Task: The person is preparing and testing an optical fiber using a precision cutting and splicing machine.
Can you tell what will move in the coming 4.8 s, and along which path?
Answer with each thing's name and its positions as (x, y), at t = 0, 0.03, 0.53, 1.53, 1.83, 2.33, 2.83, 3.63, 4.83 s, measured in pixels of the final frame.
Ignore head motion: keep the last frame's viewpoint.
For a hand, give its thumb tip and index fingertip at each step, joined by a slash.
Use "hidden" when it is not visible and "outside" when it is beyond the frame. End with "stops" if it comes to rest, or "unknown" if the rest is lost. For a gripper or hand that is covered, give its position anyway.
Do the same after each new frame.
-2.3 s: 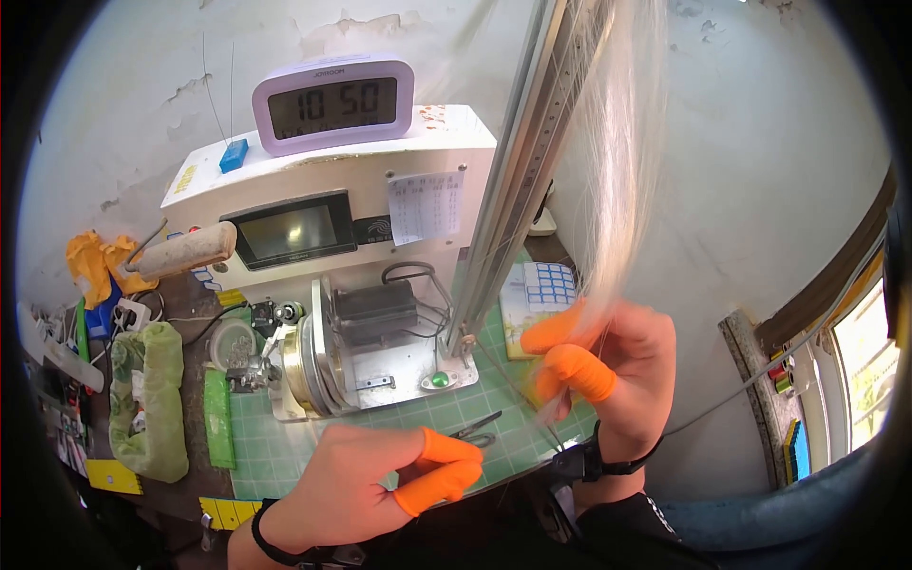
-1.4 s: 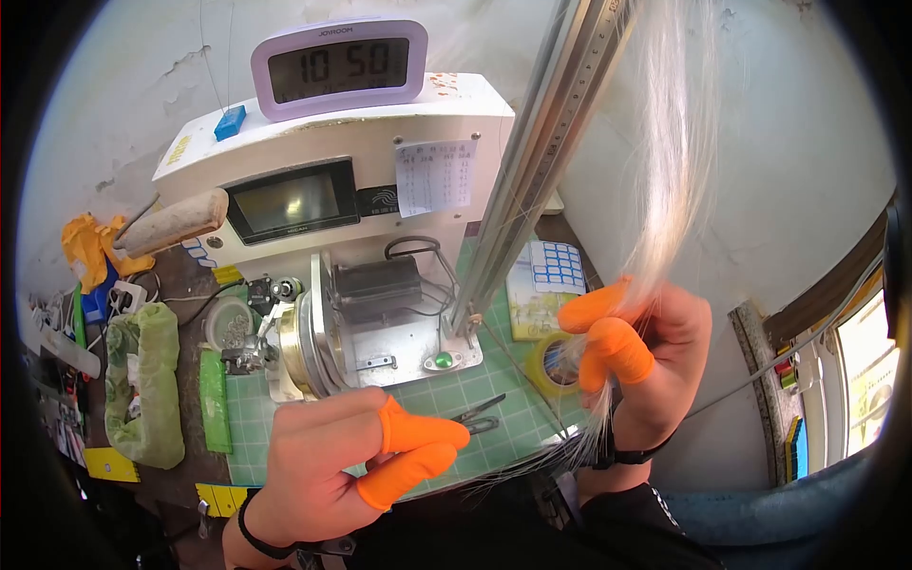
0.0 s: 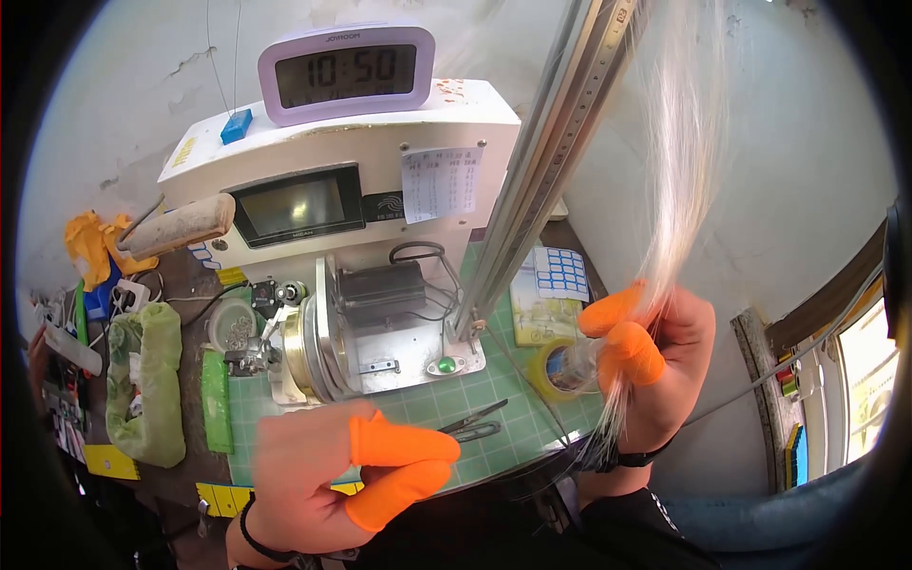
bundle of thin white optical fibers: (677, 214) (679, 213) (698, 224) (687, 243) (689, 245) (723, 225) (712, 231) (708, 221) hidden
single thin optical fiber: hidden hidden hidden hidden hidden hidden hidden (481, 492) (364, 490)
left hand: (453, 470)/(436, 445) (450, 472)/(431, 446) (415, 479)/(407, 450) outside/(468, 529) (481, 522)/(471, 463) (449, 512)/(462, 490) (471, 512)/(467, 447) (434, 516)/(445, 499) (308, 516)/(302, 493)
right hand: (605, 324)/(605, 313) (605, 324)/(606, 315) (642, 320)/(633, 323) (641, 295)/(627, 271) (640, 289)/(629, 250) (689, 260)/(666, 248) (680, 265)/(659, 236) (679, 259)/(657, 234) (453, 496)/(470, 479)

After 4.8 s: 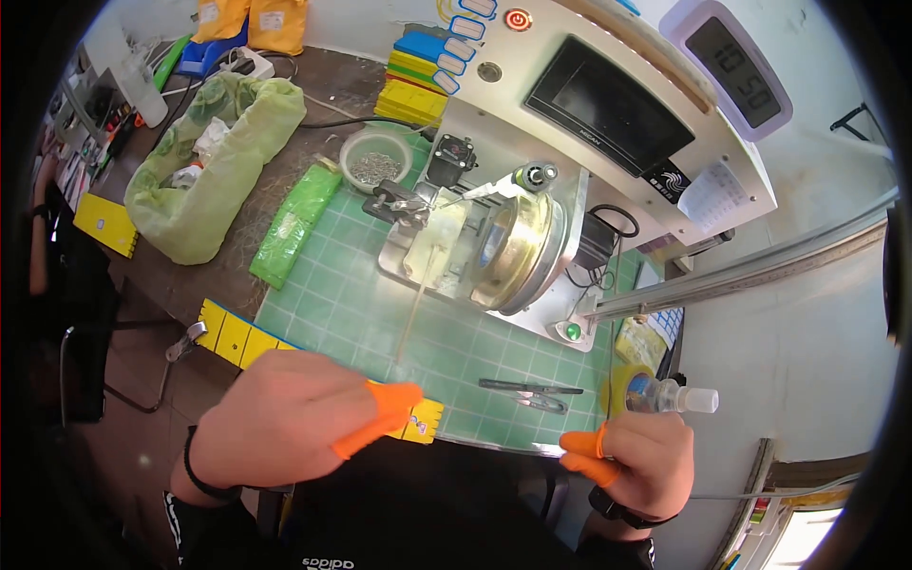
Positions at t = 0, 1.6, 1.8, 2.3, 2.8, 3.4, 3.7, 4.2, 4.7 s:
single thin optical fiber: (492, 425) hidden hidden hidden hidden (596, 428) (602, 449) hidden hidden
left hand: (395, 428)/(421, 401) (474, 431)/(482, 408) (470, 429)/(472, 410) (501, 435)/(500, 407) (565, 506)/(588, 440) (549, 454)/(568, 428) (514, 460)/(545, 445) outside (80, 466)/(90, 451)
right hand: (563, 464)/(598, 454) (657, 397)/(628, 399) (642, 335)/(663, 330) (653, 374)/(659, 368) (674, 427)/(661, 413) (677, 407)/(666, 379) (659, 530)/(713, 464) outside/(677, 564) outside

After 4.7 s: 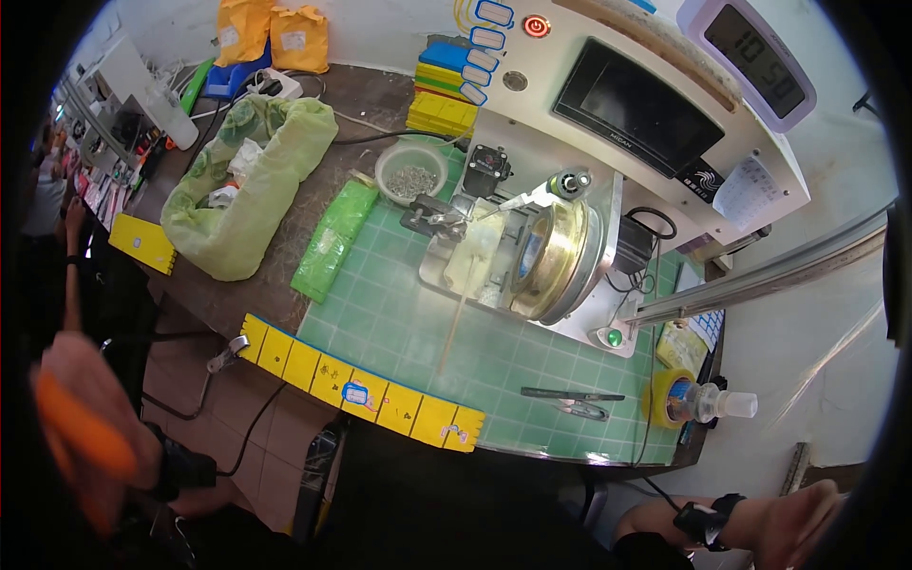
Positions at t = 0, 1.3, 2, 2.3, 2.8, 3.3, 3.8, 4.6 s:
left hand: (117, 468)/(130, 455) (409, 168)/(416, 162) (419, 165)/(429, 165) (420, 162)/(429, 155) (408, 152)/(427, 149) (409, 173)/(425, 178) (402, 195)/(411, 186) (411, 166)/(410, 164)

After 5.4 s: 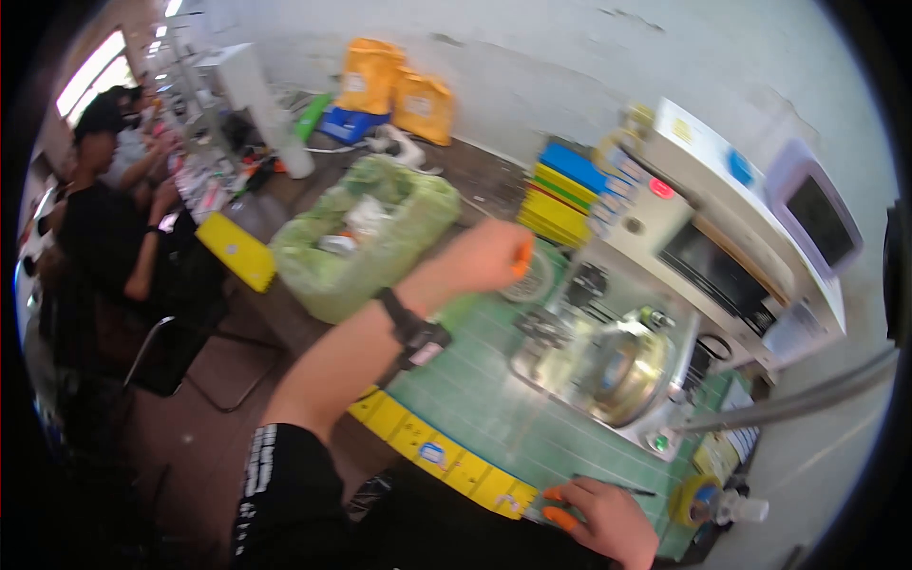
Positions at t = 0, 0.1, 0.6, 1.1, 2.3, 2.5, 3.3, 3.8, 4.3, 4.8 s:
left hand: (523, 266)/(524, 259) (532, 273)/(533, 267) (530, 279)/(534, 277) (530, 283)/(534, 277) (529, 260)/(537, 253) (528, 259)/(536, 254) (527, 265)/(531, 258) stops

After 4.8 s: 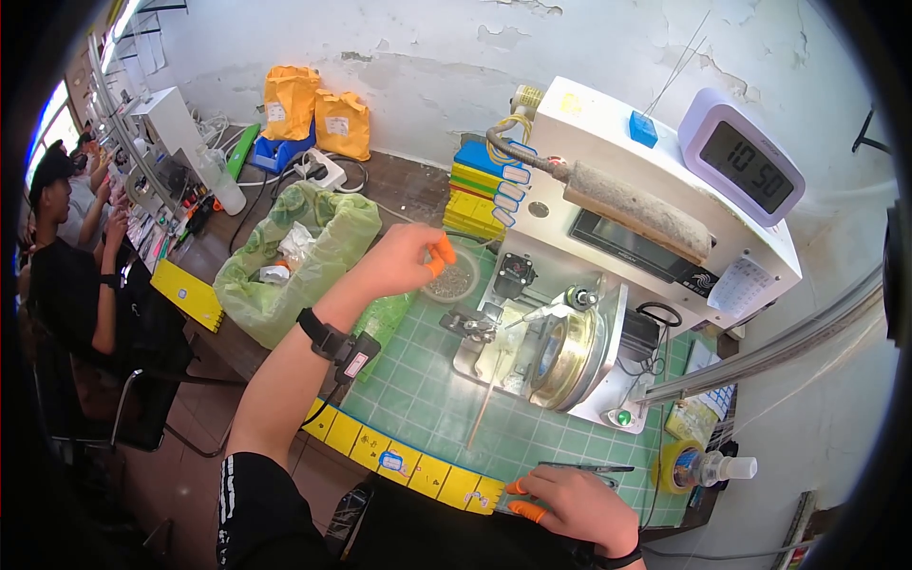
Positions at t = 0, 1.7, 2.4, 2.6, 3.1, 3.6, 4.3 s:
left hand: (442, 265)/(449, 260) (430, 278)/(441, 267) (479, 517)/(482, 511) (474, 523)/(480, 520) (462, 504)/(456, 520) (462, 527)/(454, 540) (496, 557)/(485, 565)
right hand: (519, 510)/(520, 491) (522, 509)/(520, 491) (509, 515)/(506, 500) (510, 518)/(506, 505) (509, 521)/(507, 511) (482, 553)/(469, 548) outside

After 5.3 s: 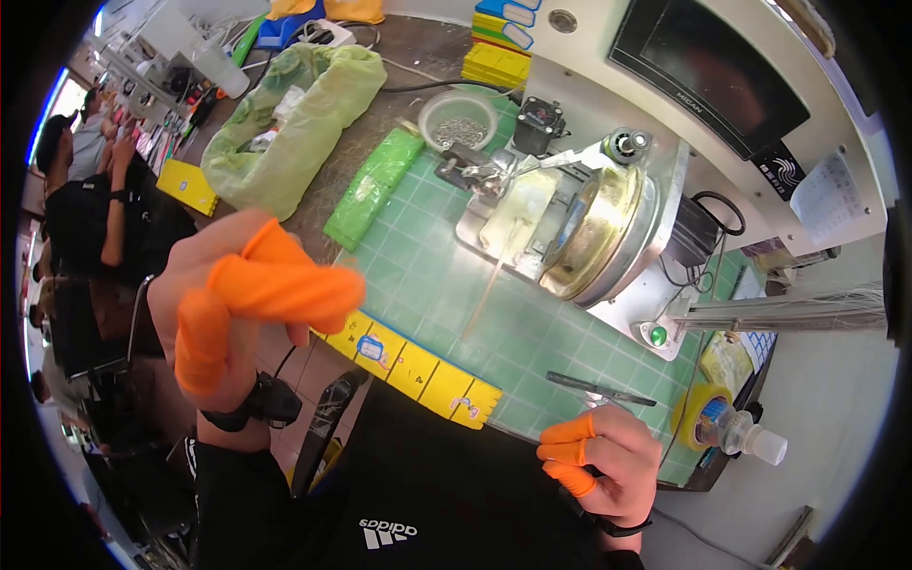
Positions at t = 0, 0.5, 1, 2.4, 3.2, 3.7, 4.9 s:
single thin optical fiber: hidden (458, 433) (439, 402) (522, 180) hidden hidden (518, 195)
tiny metal ferrule: hidden (453, 433) hidden (514, 162) hidden hidden (512, 187)
left hand: (193, 311)/(286, 244) (440, 435)/(451, 421) (412, 407)/(416, 396) (481, 162)/(489, 153) (512, 191)/(509, 165) (491, 193)/(494, 166) (475, 217)/(468, 210)
right hand: (543, 463)/(556, 453) (471, 456)/(503, 456) (464, 428)/(477, 420) (510, 200)/(511, 189) (546, 212)/(541, 212) (552, 204)/(558, 201) (520, 207)/(531, 203)

